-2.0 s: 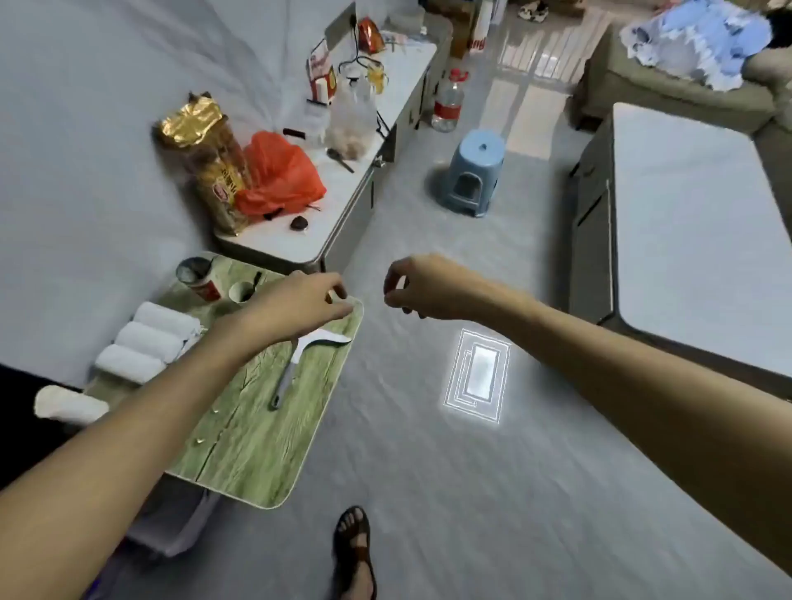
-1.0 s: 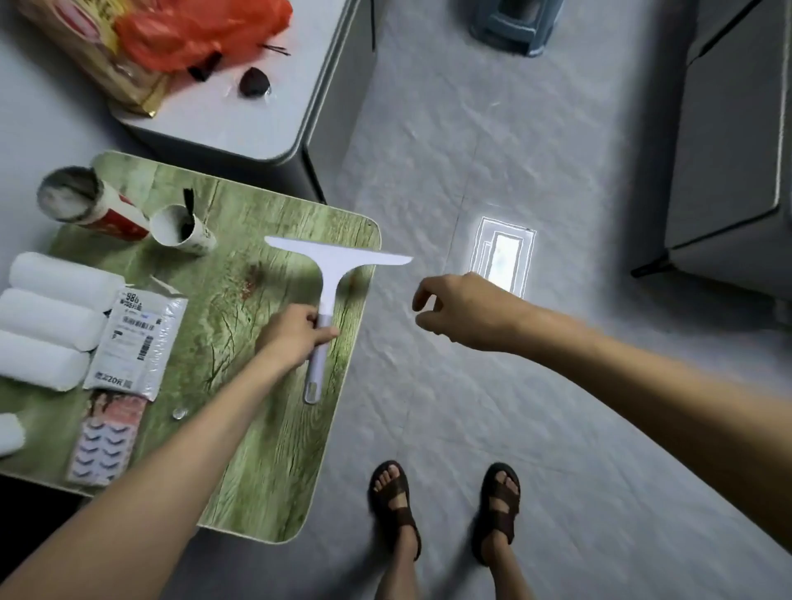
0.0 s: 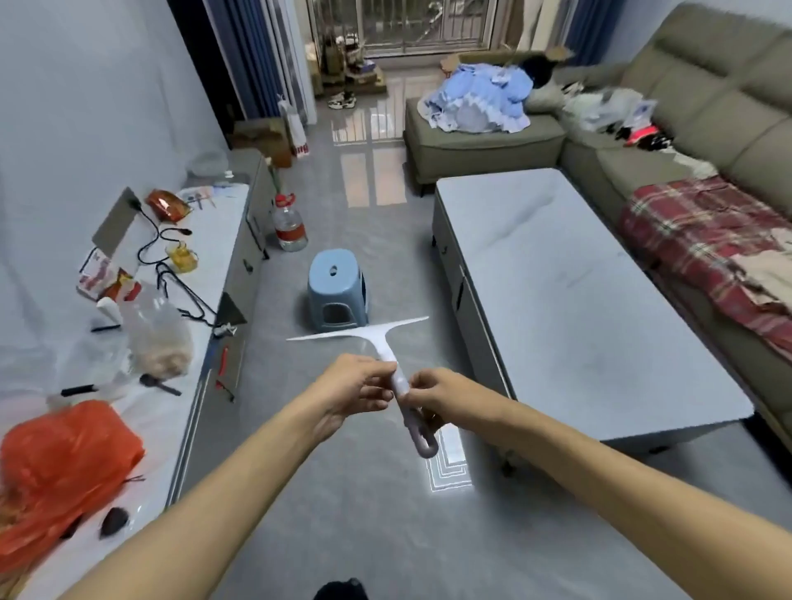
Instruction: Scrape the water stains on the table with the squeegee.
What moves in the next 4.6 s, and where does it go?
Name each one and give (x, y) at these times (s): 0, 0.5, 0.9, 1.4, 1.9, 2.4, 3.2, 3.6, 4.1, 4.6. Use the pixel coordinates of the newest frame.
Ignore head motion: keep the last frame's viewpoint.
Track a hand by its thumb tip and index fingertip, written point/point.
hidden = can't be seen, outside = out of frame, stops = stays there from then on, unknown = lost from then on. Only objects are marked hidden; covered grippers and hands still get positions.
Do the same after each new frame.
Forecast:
white plastic squeegee: (385, 353) (430, 196) (473, 161) (511, 126) (538, 128) (559, 152) (548, 174) (572, 170) (540, 184) (553, 162)
left hand: (398, 369)/(395, 377) (436, 205)/(434, 208) (445, 153)/(443, 154) (470, 113)/(468, 111) (498, 109)/(498, 109) (507, 160)/(510, 161) (504, 177)/(507, 178) (505, 175)/(507, 175) (504, 173)/(507, 172) (501, 165)/(502, 164)
right hand: (405, 403)/(408, 409) (437, 206)/(445, 215) (476, 160)/(479, 172) (513, 128)/(515, 133) (534, 125)/(536, 128) (554, 151)/(558, 153) (543, 171)/(549, 169) (565, 167)/(567, 169) (533, 175)/(542, 177) (548, 162)/(553, 165)

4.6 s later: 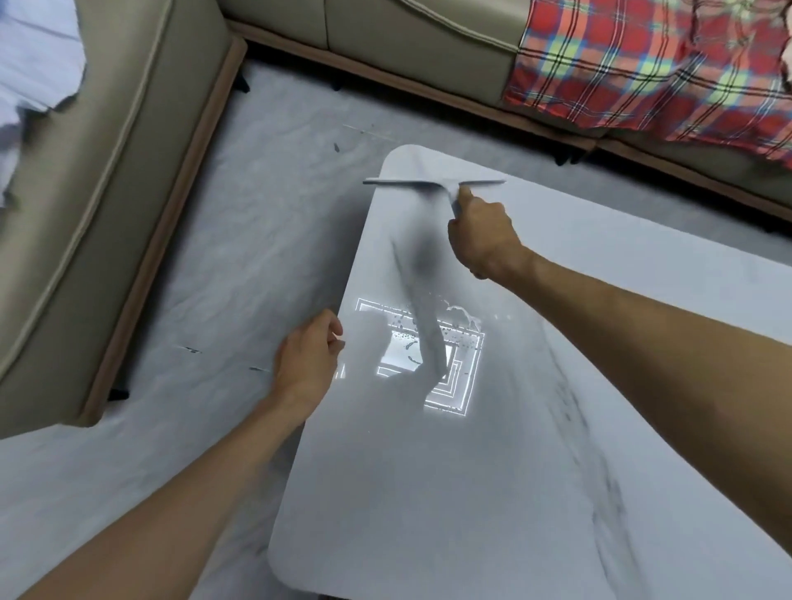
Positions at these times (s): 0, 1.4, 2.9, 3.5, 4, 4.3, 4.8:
white plastic squeegee: (453, 192) (539, 378) (386, 507) (308, 535) (480, 411) (517, 451) (333, 594)
left hand: (333, 337)/(333, 334) (357, 387)/(355, 363) (284, 516)/(279, 499) (252, 534)/(248, 504) (324, 519)/(327, 493) (308, 502)/(306, 485) (242, 557)/(244, 545)
right hand: (469, 225)/(464, 200) (599, 398)/(567, 366) (439, 502)/(407, 485) (352, 513)/(325, 500) (528, 424)/(504, 403) (557, 477)/(536, 445) (378, 586)/(352, 566)

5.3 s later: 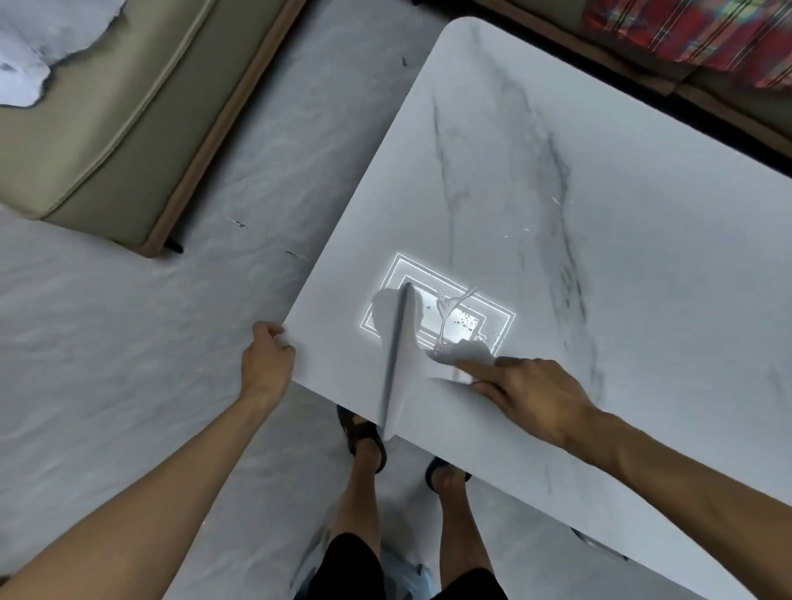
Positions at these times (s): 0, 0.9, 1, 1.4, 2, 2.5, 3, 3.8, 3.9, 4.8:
white plastic squeegee: (429, 369) (489, 367) (462, 377) (442, 403) (535, 424) (542, 408) (559, 418) (597, 302) (630, 307) (666, 216)
left hand: (280, 350)/(277, 332) (327, 365)/(331, 343) (339, 363)/(345, 343) (366, 378)/(375, 361) (384, 374)/(388, 366) (402, 393)/(407, 378) (403, 370)/(403, 361) (438, 332)/(440, 315) (454, 325)/(452, 310) (499, 259)/(480, 246)
right hand: (463, 381)/(440, 358) (537, 383)/(511, 359) (502, 393)/(478, 371) (492, 407)/(468, 389) (572, 430)/(541, 413) (585, 403)/(553, 389) (599, 420)/(564, 408) (655, 307)/(625, 297) (685, 314)/(655, 300) (708, 254)/(694, 237)

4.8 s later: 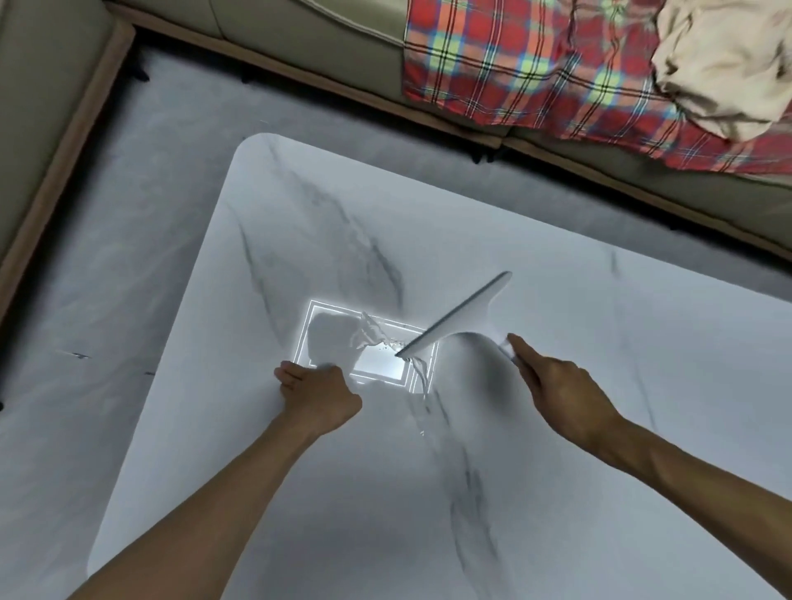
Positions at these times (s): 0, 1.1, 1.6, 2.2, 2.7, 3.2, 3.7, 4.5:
white plastic squeegee: (485, 325) (541, 310) (397, 250) (516, 343) (516, 295) (615, 294) (607, 374) (622, 397)
left hand: (341, 394)/(325, 374) (352, 419)/(349, 412) (354, 421)/(350, 415) (350, 421)/(349, 414) (375, 427)/(373, 414) (424, 418)/(422, 404) (431, 418)/(431, 408) (444, 398)/(431, 393)
right hand: (525, 366)/(514, 341) (568, 342)/(561, 324) (432, 304)/(418, 262) (562, 357)/(545, 324) (542, 332)/(532, 304) (636, 320)/(628, 301) (638, 421)/(625, 387) (652, 439)/(638, 404)

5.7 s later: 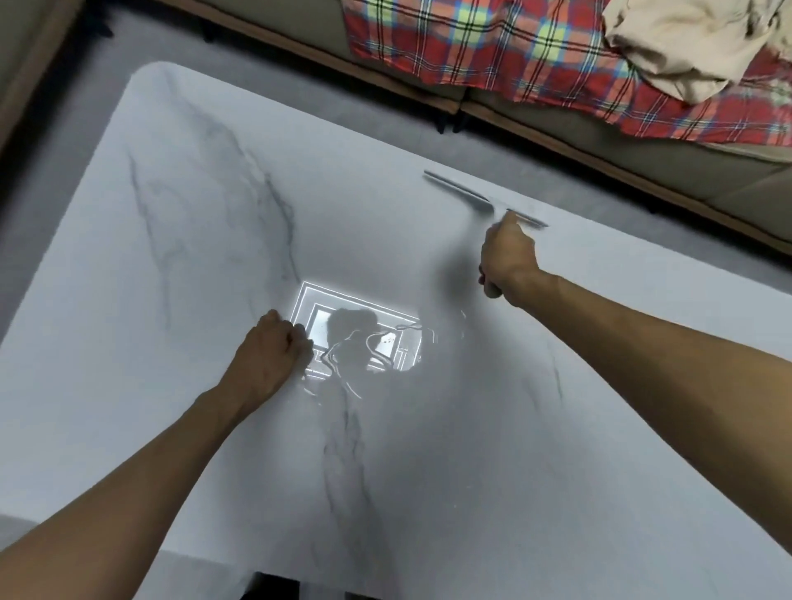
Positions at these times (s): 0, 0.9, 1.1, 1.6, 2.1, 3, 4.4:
white plastic squeegee: (500, 210) (412, 435) (240, 533) (300, 415) (513, 441) (376, 526) outside
left hand: (303, 338)/(293, 356) (206, 449)/(204, 475) (152, 465)/(157, 479) (204, 472)/(200, 470) (287, 480)/(297, 473) (236, 534)/(250, 525) (156, 552)/(165, 549)
right hand: (500, 233)/(499, 230) (431, 492)/(429, 463) (291, 538)/(275, 512) (342, 428)/(328, 404) (564, 476)/(551, 458) (422, 543)/(403, 512) (338, 599)/(315, 572)

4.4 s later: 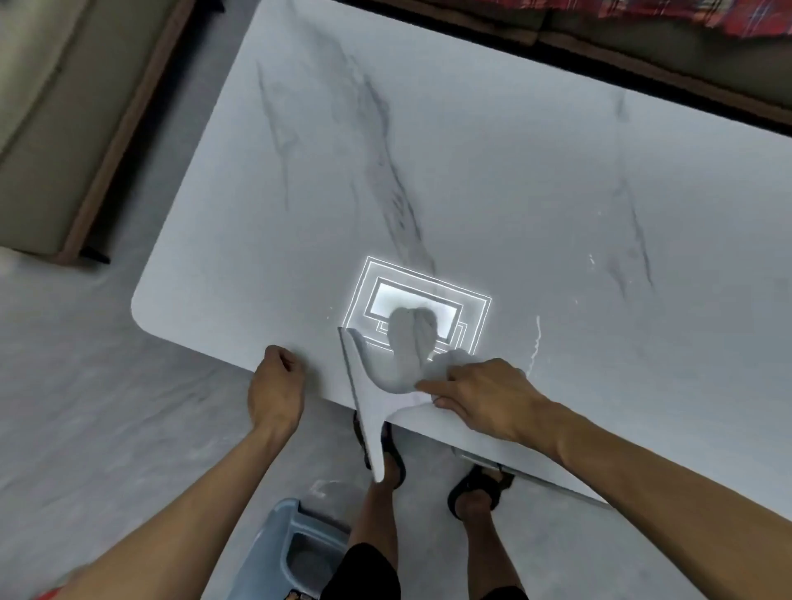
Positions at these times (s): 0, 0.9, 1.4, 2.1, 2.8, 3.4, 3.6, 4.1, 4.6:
white plastic squeegee: (391, 402) (451, 360) (634, 419) (584, 459) (614, 496) (745, 434) (707, 452) (569, 412) (739, 335)
left hand: (285, 361)/(291, 363) (370, 400)/(374, 389) (476, 457)/(474, 439) (488, 457)/(489, 448) (498, 446)/(488, 433) (505, 457)/(500, 446) (506, 451)/(505, 445) (495, 421)/(492, 419) (543, 358)/(536, 375)
right hand: (436, 398)/(414, 384) (502, 373)/(485, 358) (691, 436)/(663, 421) (644, 458)/(614, 441) (657, 492)/(627, 472) outside/(769, 416) (767, 454)/(735, 434) (613, 397)/(583, 385) outside/(768, 327)

